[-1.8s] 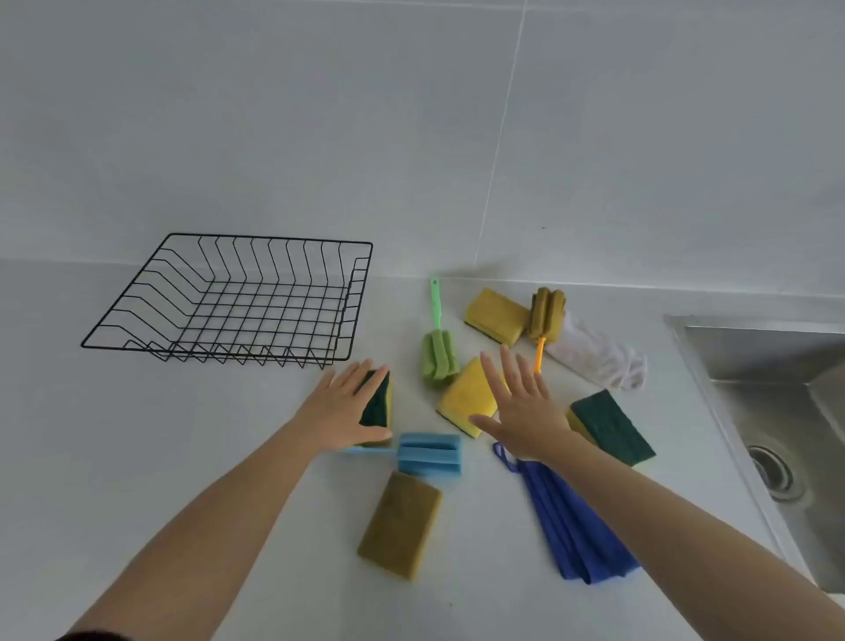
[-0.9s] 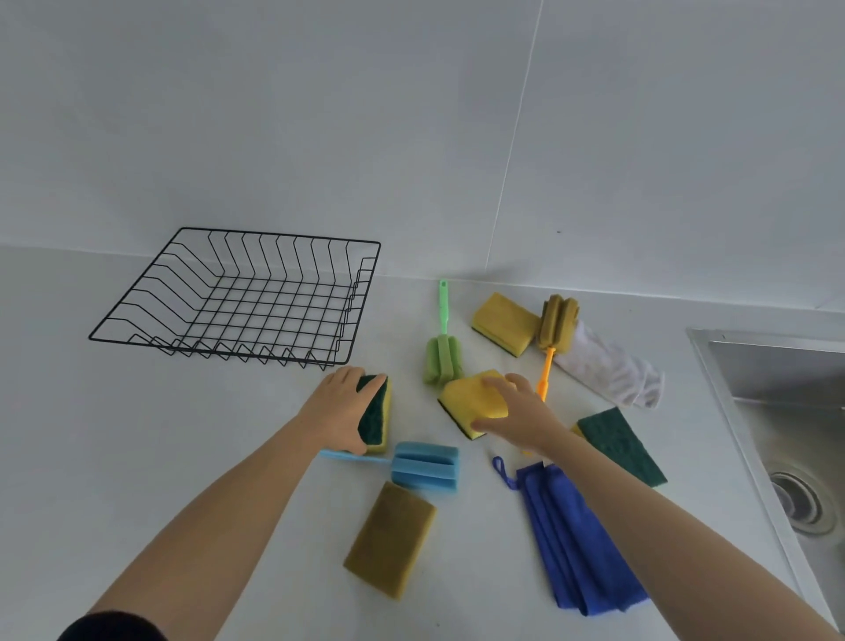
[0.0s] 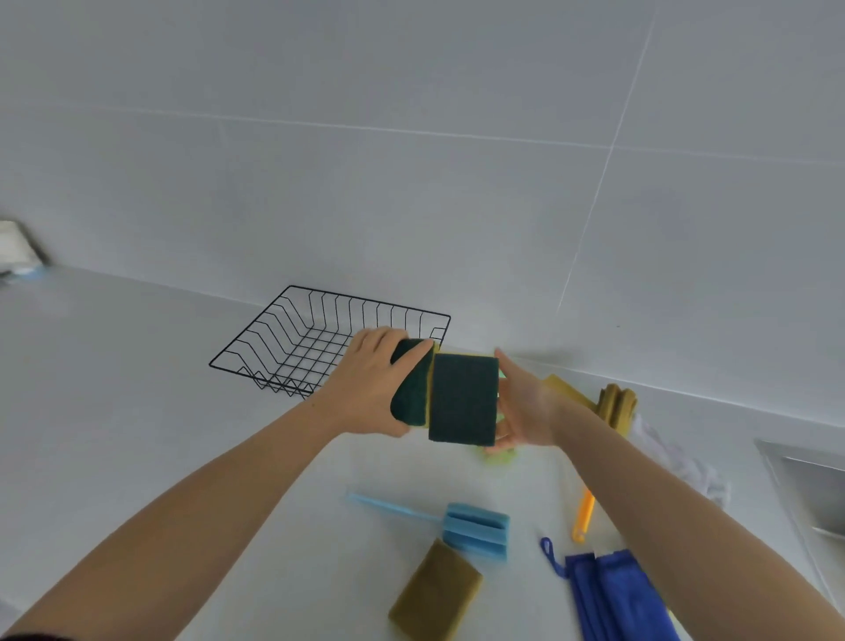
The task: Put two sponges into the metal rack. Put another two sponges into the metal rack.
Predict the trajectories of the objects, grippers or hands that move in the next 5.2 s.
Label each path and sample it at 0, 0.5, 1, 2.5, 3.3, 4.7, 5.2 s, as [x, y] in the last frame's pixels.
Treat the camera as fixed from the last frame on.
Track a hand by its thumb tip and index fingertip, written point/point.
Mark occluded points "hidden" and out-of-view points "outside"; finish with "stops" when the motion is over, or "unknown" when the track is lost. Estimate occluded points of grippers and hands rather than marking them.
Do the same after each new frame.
yellow and green sponge: [408, 383] [308, 318] [307, 326] hidden [299, 336] stops
yellow and green sponge: [463, 398] [343, 327] [345, 329] [333, 344] stops
yellow and green sponge: [665, 554] [665, 554] [665, 554] [665, 554] [665, 554] [665, 554] [668, 527]
left hand: [409, 427]/[424, 341] [309, 353]/[324, 289] [308, 345]/[325, 298] [331, 325]/[333, 273] [483, 367]/[478, 309] [618, 586]/[639, 531] unknown
right hand: [495, 350]/[460, 382] [348, 338]/[368, 319] [351, 330]/[365, 331] [335, 298]/[370, 278] [536, 366]/[574, 328] [566, 418]/[555, 384] [575, 423]/[568, 378]

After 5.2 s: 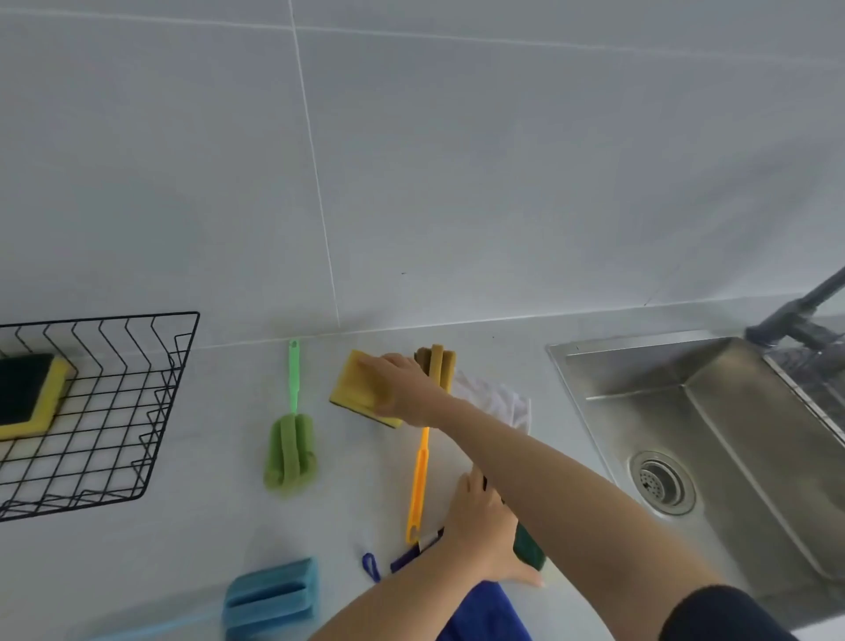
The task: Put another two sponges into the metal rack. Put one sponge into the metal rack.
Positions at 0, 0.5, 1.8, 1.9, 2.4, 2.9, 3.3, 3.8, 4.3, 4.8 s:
yellow and green sponge: [480, 489] [474, 463] outside outside outside outside outside stops
yellow and green sponge: [366, 389] [374, 324] outside outside outside outside outside stops
right hand: [376, 406]/[360, 354] [375, 331]/[384, 285] outside outside [15, 378]/[30, 349] [21, 373]/[25, 363] outside/[31, 320] outside outside/[53, 468] outside

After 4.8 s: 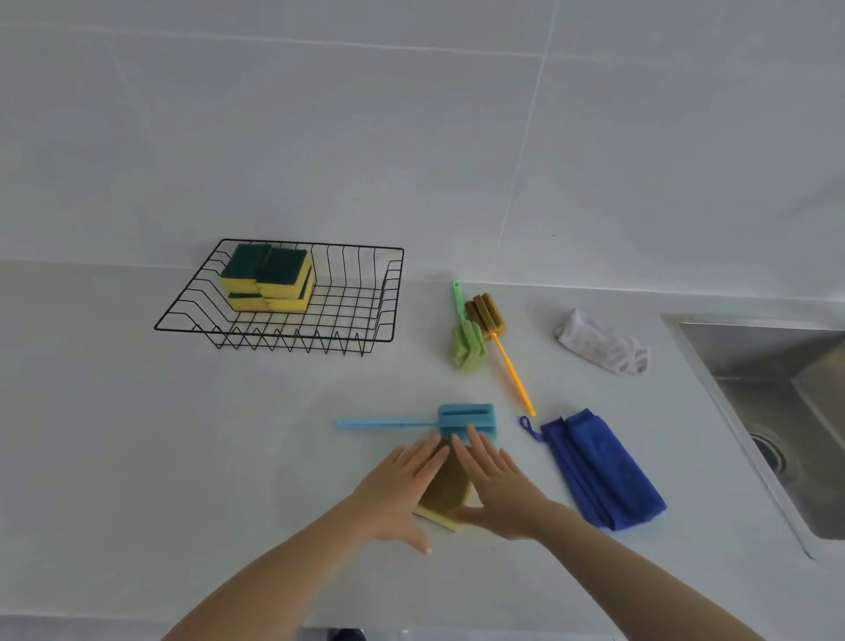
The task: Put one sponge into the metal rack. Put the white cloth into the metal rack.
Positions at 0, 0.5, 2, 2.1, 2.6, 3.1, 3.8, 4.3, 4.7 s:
yellow and green sponge: [445, 489] [445, 478] [255, 237] [258, 247] [265, 260] [258, 257] stops
left hand: [436, 542]/[445, 437] [444, 504]/[447, 438] [237, 212]/[242, 220] [239, 222]/[246, 229] [244, 227]/[250, 243] [292, 200]/[284, 167] [495, 305]/[501, 270] [581, 313]/[573, 284] [590, 317]/[575, 297]
right hand: [443, 508]/[453, 429] [445, 510]/[452, 438] [256, 237]/[255, 224] [258, 245]/[260, 239] [264, 248]/[276, 238] [308, 211]/[336, 180] [534, 310]/[575, 284] [627, 326]/[661, 302] [631, 336]/[655, 319]

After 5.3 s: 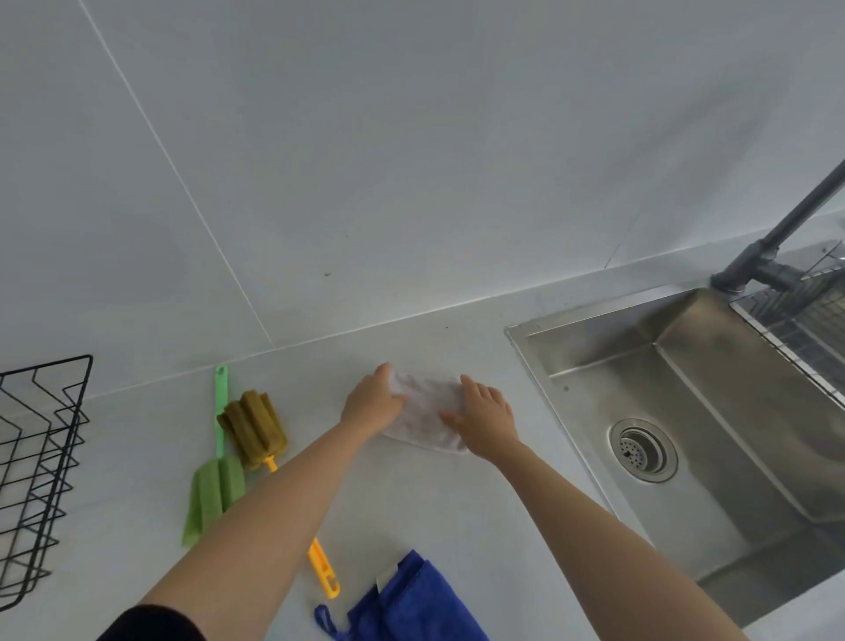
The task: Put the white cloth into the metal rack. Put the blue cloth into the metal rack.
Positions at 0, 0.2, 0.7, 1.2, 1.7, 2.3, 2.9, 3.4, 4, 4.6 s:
white cloth: [426, 411] [420, 416] [352, 406] outside outside outside outside stops
blue cloth: [413, 605] [413, 605] [413, 605] [413, 605] [413, 605] [413, 605] [413, 605] [413, 605] [413, 605] outside
left hand: [402, 395]/[388, 372] [389, 402]/[385, 373] [309, 390]/[309, 353] outside outside outside outside outside/[19, 394] [375, 626]/[377, 527] [431, 615]/[422, 526]
right hand: [443, 408]/[463, 372] [438, 414]/[453, 384] [378, 406]/[380, 383] [64, 405]/[83, 367] [2, 416]/[11, 395] [43, 419]/[51, 416] outside [61, 498]/[119, 381] outside/[479, 578] outside

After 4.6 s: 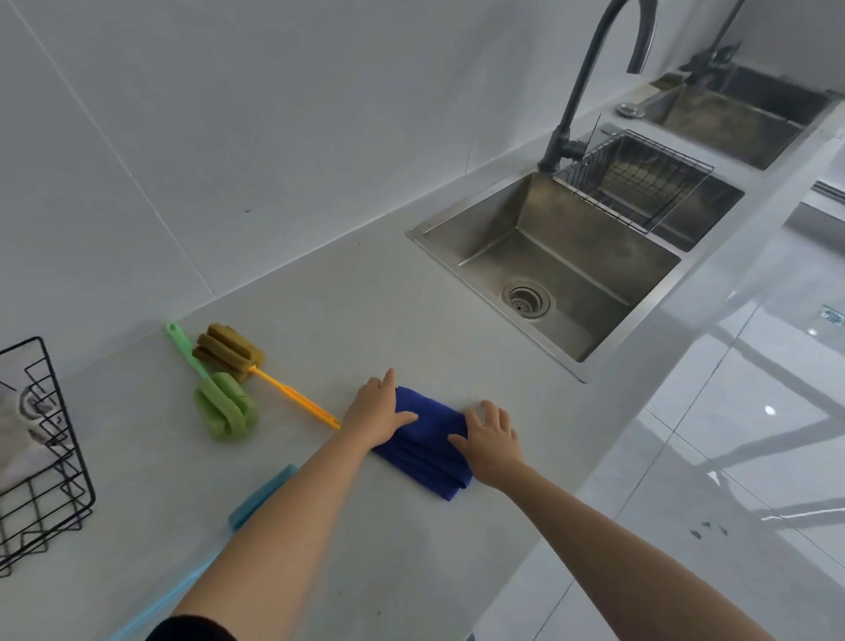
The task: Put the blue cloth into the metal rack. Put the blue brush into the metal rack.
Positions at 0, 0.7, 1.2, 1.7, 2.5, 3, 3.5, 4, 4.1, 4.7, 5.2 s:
blue cloth: [426, 440] [371, 417] [76, 380] outside outside outside stops
blue sponge brush: [247, 513] [247, 513] [247, 513] [247, 513] [247, 513] [247, 513] [247, 513] [247, 513] [247, 533] outside outside
left hand: [414, 411]/[390, 370] [342, 404]/[324, 388] [3, 381]/outside outside outside outside [164, 541]/[132, 480] [174, 605]/[176, 561] [160, 608]/[177, 577] outside outside
right hand: [453, 432]/[465, 413] [394, 402]/[404, 385] [118, 336]/[125, 305] outside outside [21, 397]/[36, 319] [181, 501]/[213, 402] [264, 540]/[231, 483] [268, 537]/[235, 491] [7, 492]/outside outside

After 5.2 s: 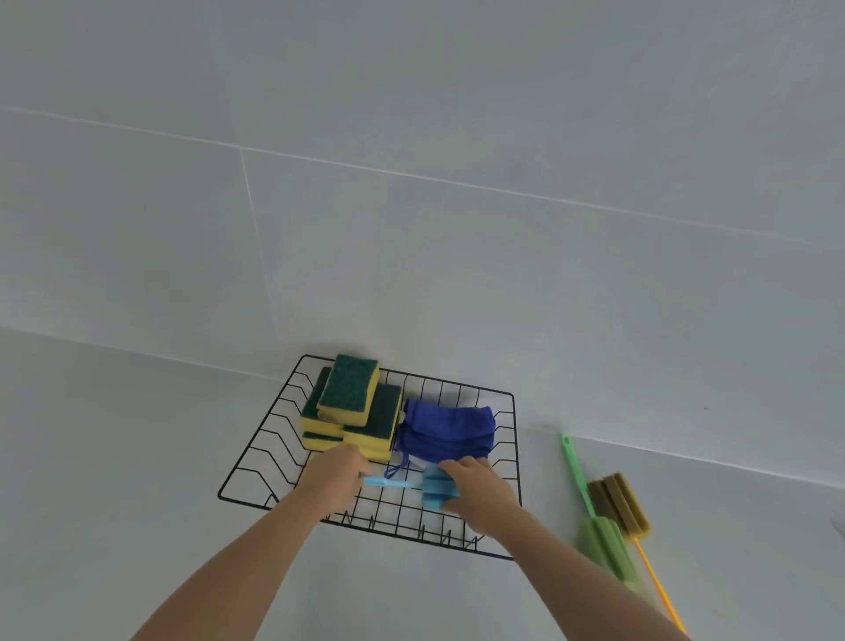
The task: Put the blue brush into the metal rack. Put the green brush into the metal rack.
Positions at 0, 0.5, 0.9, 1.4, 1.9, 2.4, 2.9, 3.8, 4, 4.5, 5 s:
blue sponge brush: [421, 485] [413, 509] [420, 512] stops
green sponge brush: [598, 527] [598, 527] [598, 527] [598, 527] [608, 536] [601, 537] [589, 514] [401, 424] [372, 443] [358, 471] [355, 469]
left hand: [365, 473]/[364, 481] [364, 491]/[363, 497] [422, 457]/[422, 420] [586, 536]/[590, 465] [633, 596]/[614, 503] [619, 588]/[609, 517] [635, 540]/[611, 484] [379, 454]/[402, 408] [337, 456]/[367, 425] [329, 467]/[356, 445] [320, 460]/[336, 429]
right hand: [440, 501]/[438, 462] [438, 525]/[435, 489] [457, 487]/[462, 430] [607, 529]/[636, 467] [621, 566]/[626, 529] [616, 559]/[612, 545] [604, 514]/[603, 512] [476, 431]/[485, 368] [473, 442]/[467, 407] [455, 479]/[448, 468] [439, 476]/[435, 454]

